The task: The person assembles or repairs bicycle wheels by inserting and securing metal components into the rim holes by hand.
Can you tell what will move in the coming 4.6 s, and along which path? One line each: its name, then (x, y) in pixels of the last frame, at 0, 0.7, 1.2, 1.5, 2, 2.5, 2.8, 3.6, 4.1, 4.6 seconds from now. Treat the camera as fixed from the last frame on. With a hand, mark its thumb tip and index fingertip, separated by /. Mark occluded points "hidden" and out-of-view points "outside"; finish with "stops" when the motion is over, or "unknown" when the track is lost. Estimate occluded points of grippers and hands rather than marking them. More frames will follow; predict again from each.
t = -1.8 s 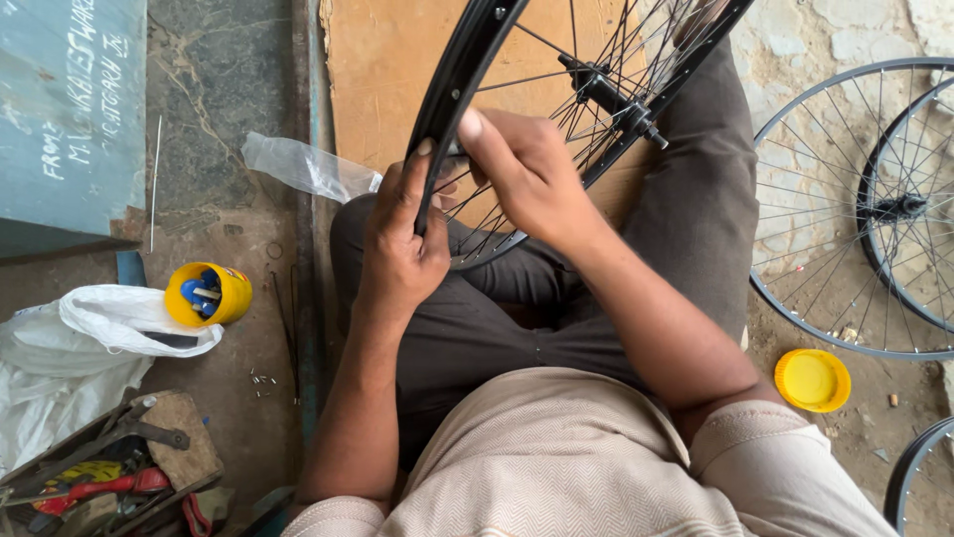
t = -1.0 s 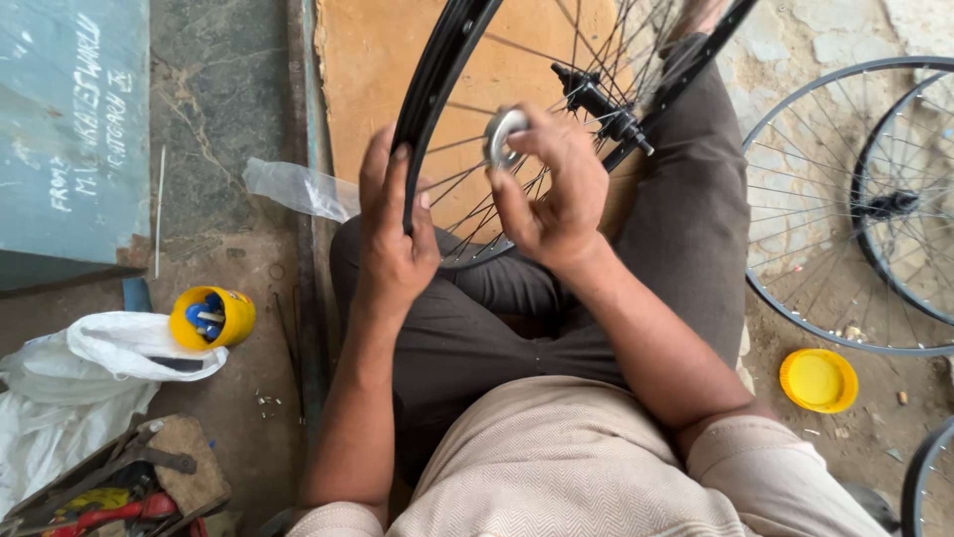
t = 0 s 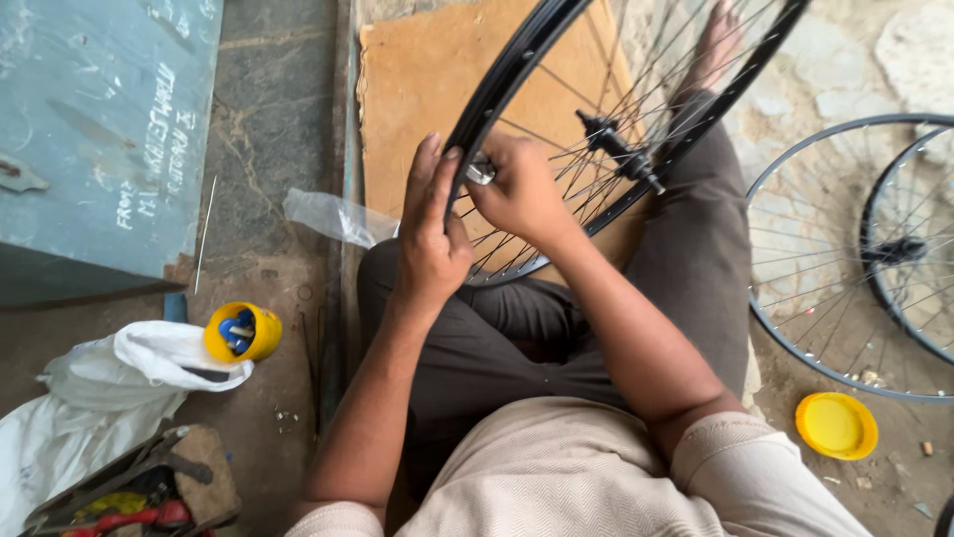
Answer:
black spoked bicycle wheel: (616, 146) (618, 145) (634, 158) (629, 146) (609, 137) (603, 134) (602, 137) (603, 130) (603, 132) (610, 129)
round silver spoke wrench: (479, 170) (489, 172) (503, 191) (488, 179) (456, 158) (495, 165) (451, 166) (464, 176) stops
left hand: (442, 210)/(449, 153) (448, 215)/(457, 151) (462, 224)/(475, 165) (460, 212)/(469, 151) (424, 201)/(435, 135) (436, 195)/(419, 159) (422, 186)/(429, 161) (436, 188)/(443, 164) (436, 188)/(443, 166) (445, 188)/(452, 163)
right hand: (461, 177)/(457, 134) (483, 185)/(478, 152) (497, 196)/(498, 153) (487, 198)/(494, 146) (454, 175)/(461, 143) (496, 178)/(502, 147) (460, 169)/(460, 159) (461, 186)/(457, 150) (464, 201)/(471, 164) (467, 189)/(464, 154)

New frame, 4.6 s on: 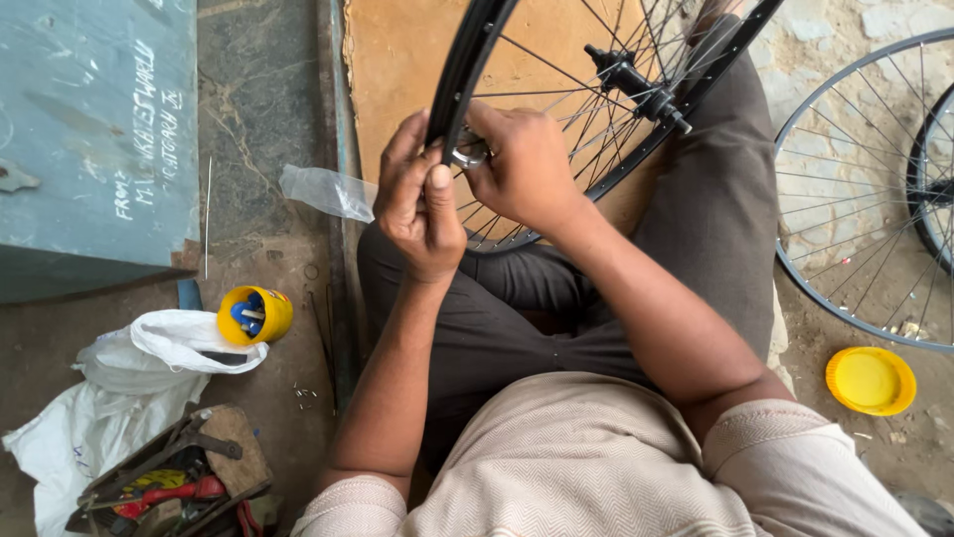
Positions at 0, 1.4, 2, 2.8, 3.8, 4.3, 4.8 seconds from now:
black spoked bicycle wheel: (626, 84) (676, 89) (650, 89) (638, 112) (619, 84) (562, 171) (586, 170)
round silver spoke wrench: (470, 149) (496, 140) (484, 139) (476, 124) (497, 135) hidden hidden
left hand: (440, 169)/(446, 139) (460, 190)/(458, 126) (448, 190)/(449, 122) (439, 188)/(449, 107) (454, 182)/(413, 134) (438, 169)/(410, 127) (430, 147)/(424, 125)
right hand: (468, 165)/(461, 126) (485, 153)/(482, 113) (477, 143)/(461, 106) (478, 149)/(474, 106) (490, 150)/(505, 114) unknown

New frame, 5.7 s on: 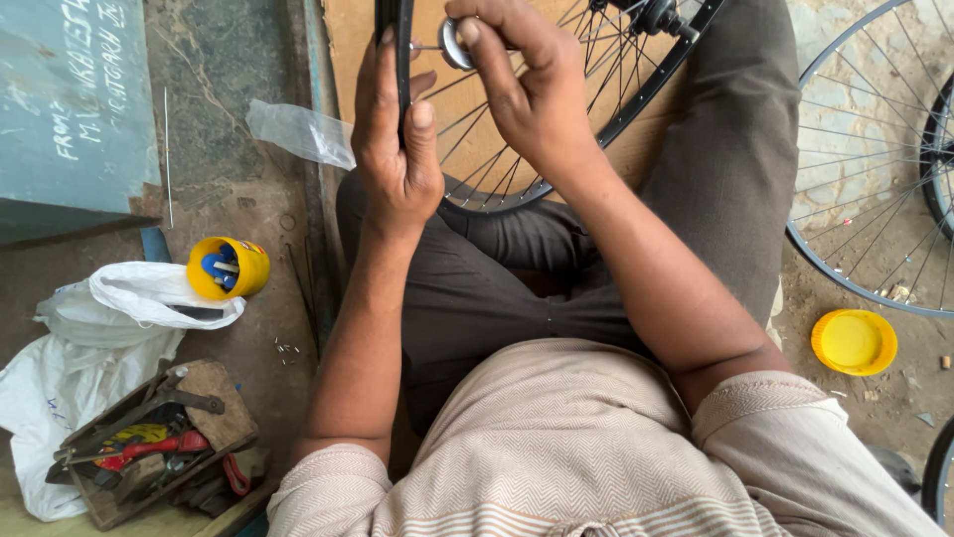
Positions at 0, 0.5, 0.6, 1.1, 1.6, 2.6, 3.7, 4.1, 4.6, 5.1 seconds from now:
black spoked bicycle wheel: (596, 45) (633, 14) (637, 16) (648, 3) (672, 2) (674, 3) outside (650, 10) (638, 7) (647, 20)
round silver spoke wrench: (458, 43) (460, 58) (463, 69) (462, 59) (474, 75) (510, 58) (447, 55) (445, 55) (450, 49) (450, 42)
left hand: (422, 104)/(392, 37) (436, 112)/(420, 43) (441, 115)/(429, 48) (437, 112)/(426, 37) (453, 121)/(444, 53) (494, 139)/(445, 70) (441, 93)/(429, 49) (423, 85)/(419, 37) (408, 101)/(407, 44) (400, 98)/(406, 44)
right hand: (470, 33)/(460, 13) (447, 73)/(445, 24) (442, 73)/(444, 18) (464, 89)/(460, 42) (458, 86)/(461, 30) (519, 94)/(526, 67) (449, 87)/(445, 34) (449, 97)/(452, 50) (432, 89)/outside (442, 83)/outside

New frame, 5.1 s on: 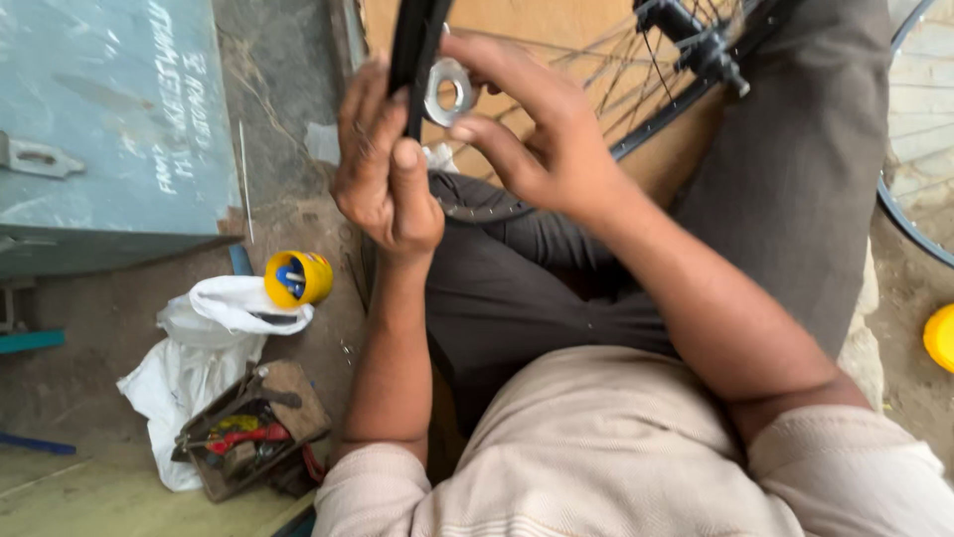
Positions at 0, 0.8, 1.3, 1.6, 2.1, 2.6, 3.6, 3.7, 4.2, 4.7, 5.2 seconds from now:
black spoked bicycle wheel: (648, 48) (651, 30) (650, 40) (646, 49) (639, 69) (652, 55) (654, 56) (659, 67) (655, 61) (670, 45) (658, 45)
round silver spoke wrench: (447, 92) (459, 95) (464, 99) (466, 107) (467, 106) (476, 110) (477, 122) (470, 119) (466, 121) (455, 140) (442, 137)
left hand: (405, 149)/(407, 99) (464, 158)/(423, 115) (426, 153)/(413, 90) (422, 155)/(424, 93) (423, 158)/(426, 98) (428, 158)/(431, 99) (434, 164)/(438, 108) (428, 163)/(434, 104) (431, 167)/(430, 112) (439, 175)/(413, 133) (424, 170)/(400, 120)
right hand: (443, 131)/(447, 51) (476, 107)/(494, 58) (467, 79)/(467, 76) (461, 107)/(453, 48) (462, 140)/(455, 75) (465, 112)/(455, 53) (474, 129)/(462, 68) (478, 134)/(466, 83) (465, 178)/(467, 131) (464, 138)/(453, 101) (457, 145)/(440, 99)

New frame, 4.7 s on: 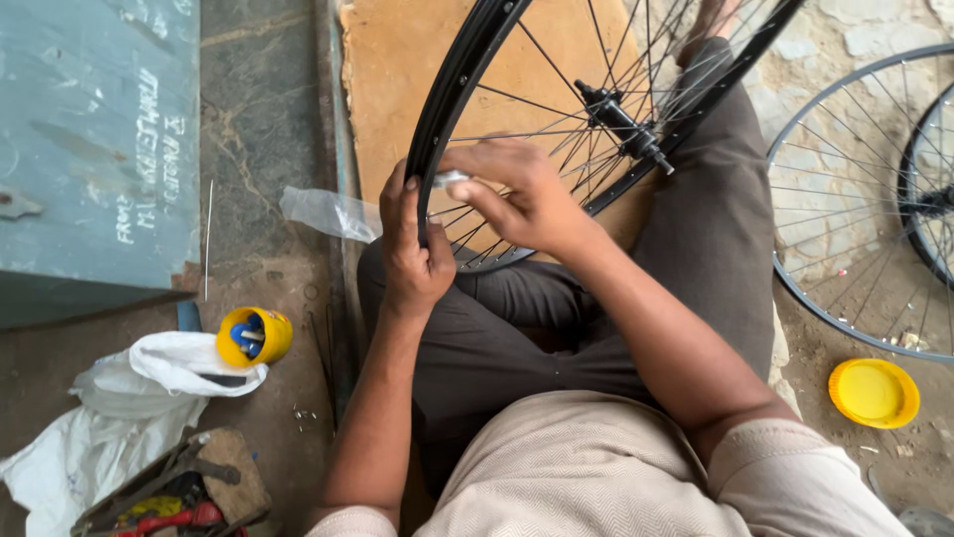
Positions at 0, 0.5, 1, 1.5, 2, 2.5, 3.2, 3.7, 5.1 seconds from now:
black spoked bicycle wheel: (614, 119) (605, 119) (607, 116) (592, 118) stops
round silver spoke wrench: (449, 179) (434, 181) (427, 167) (419, 175) (429, 173) (416, 169) (459, 173) (429, 176) (436, 184)
left hand: (427, 213)/(412, 173) (414, 209)/(402, 162) (410, 209)/(397, 159) (405, 210)/(389, 158) (408, 211)/(393, 159) (405, 210)/(387, 159) (408, 208)/(400, 177) (406, 206)/(404, 173) (412, 204)/(410, 175)
right hand: (456, 178)/(449, 148) (445, 189)/(434, 150) (436, 190)/(430, 153) (429, 204)/(419, 161) (438, 181)/(416, 145) (422, 204)/(414, 155) (451, 201)/(462, 174) (437, 169)/(433, 176) (440, 206)/(431, 174)

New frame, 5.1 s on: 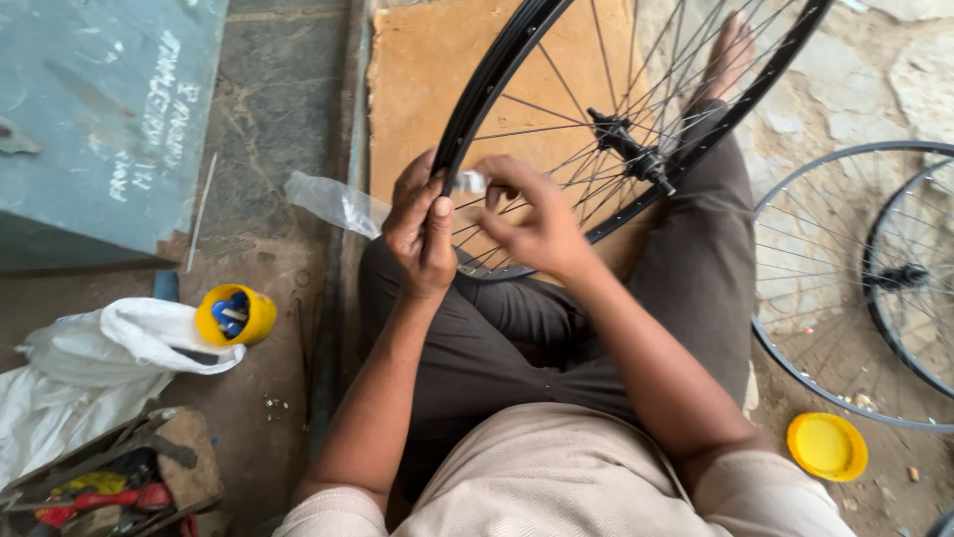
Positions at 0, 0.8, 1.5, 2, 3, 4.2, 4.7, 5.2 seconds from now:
black spoked bicycle wheel: (626, 143) (628, 129) (654, 112) (674, 151) (637, 155) (636, 156) (610, 145) (589, 154)
round silver spoke wrench: (471, 182) (479, 184) (552, 155) (515, 188) (482, 181) (493, 169) (470, 168) (473, 225)
left hand: (445, 197)/(448, 169) (454, 198)/(457, 169) (497, 206)/(491, 157) (487, 221)/(488, 174) (451, 211)/(452, 162) (450, 207)/(454, 159) (435, 195)/(434, 159) (553, 239)/(531, 192)
right hand: (470, 204)/(468, 171) (476, 198)/(480, 159) (547, 187)/(561, 156) (501, 198)/(514, 151) (493, 198)/(497, 165) (488, 200)/(503, 178) (472, 182)/(475, 158) (466, 233)/(467, 218)

